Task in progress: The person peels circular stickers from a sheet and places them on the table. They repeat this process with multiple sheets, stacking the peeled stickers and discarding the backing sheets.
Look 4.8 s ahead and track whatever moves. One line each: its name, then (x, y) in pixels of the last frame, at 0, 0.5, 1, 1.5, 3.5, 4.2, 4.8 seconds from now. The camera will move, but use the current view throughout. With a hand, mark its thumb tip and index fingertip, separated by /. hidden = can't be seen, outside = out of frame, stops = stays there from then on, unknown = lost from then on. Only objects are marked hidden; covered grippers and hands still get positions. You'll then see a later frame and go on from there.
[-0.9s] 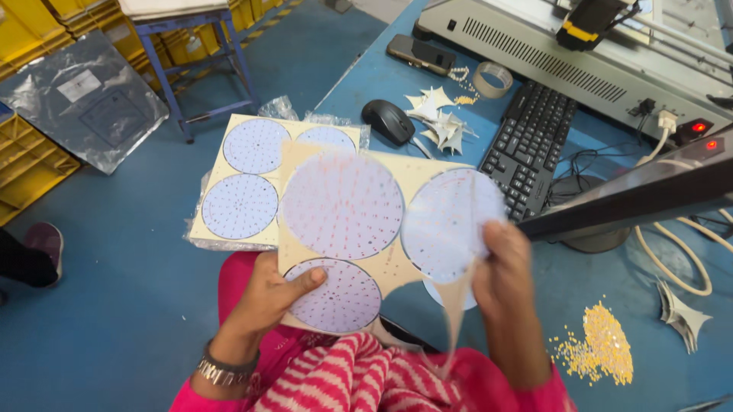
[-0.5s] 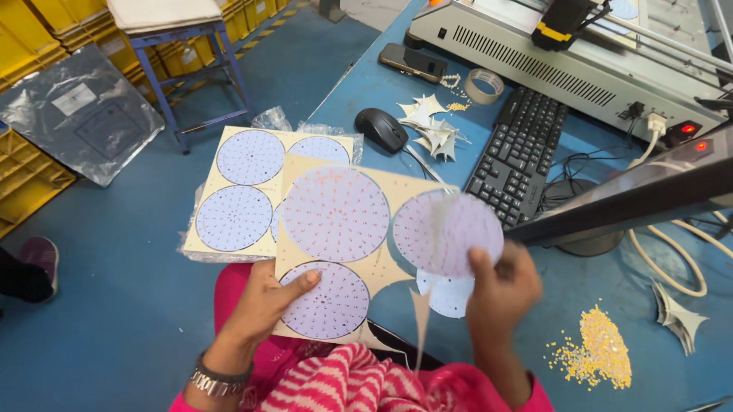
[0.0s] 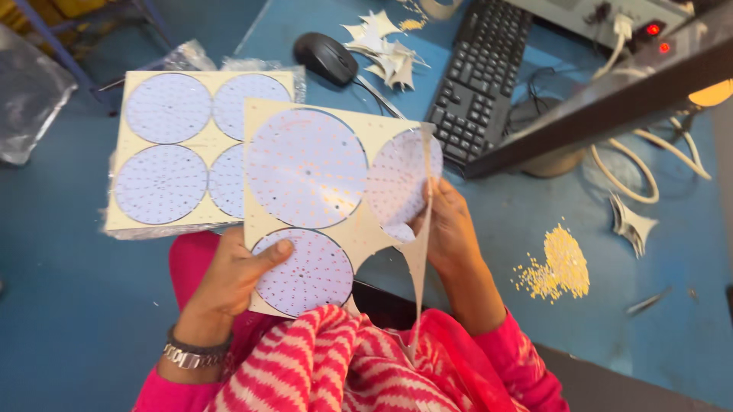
cream backing sheet with round cutouts: (361, 232) (358, 242) (310, 175) (336, 144) (276, 183) (295, 136) (295, 152)
white dotted disc: (405, 179) (437, 180) (425, 221) (425, 235) stops
white dotted disc: (307, 169) (300, 167) (262, 98) (318, 55) (311, 86) (321, 79) (328, 75)
left hand: (289, 245)/(299, 229) (280, 245)/(285, 210) (231, 189)/(242, 165) (268, 129)/(272, 109) (265, 57)/(237, 44) unknown
right hand: (432, 185)/(416, 181) (462, 190)/(453, 180) (467, 215)/(477, 201) (425, 27)/outside (399, 128)/(413, 131) (394, 93)/(414, 105) (393, 106)/(406, 125)

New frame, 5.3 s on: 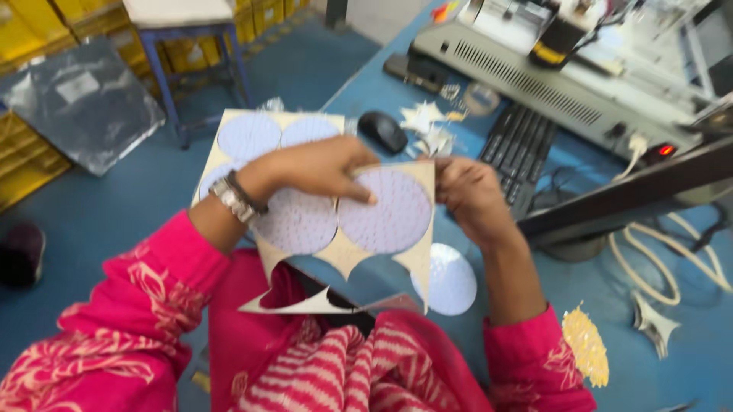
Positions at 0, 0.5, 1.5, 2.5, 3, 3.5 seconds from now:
cream backing sheet with round cutouts: (342, 252) (362, 249) (345, 238) (368, 250) (399, 236) (391, 229)
white dotted disc: (385, 211) (395, 211) (388, 208) (408, 211) (427, 187) (430, 227)
left hand: (374, 203)/(377, 181) (373, 205)/(364, 190) (370, 202)/(361, 186) (377, 205)/(370, 191) (347, 185)/(353, 172) (351, 180)/(356, 168)
right hand: (440, 184)/(435, 182) (432, 183)/(448, 192) (434, 189)/(445, 199) (448, 218)/(443, 205) (445, 181)/(426, 172) (453, 247)/(464, 252)

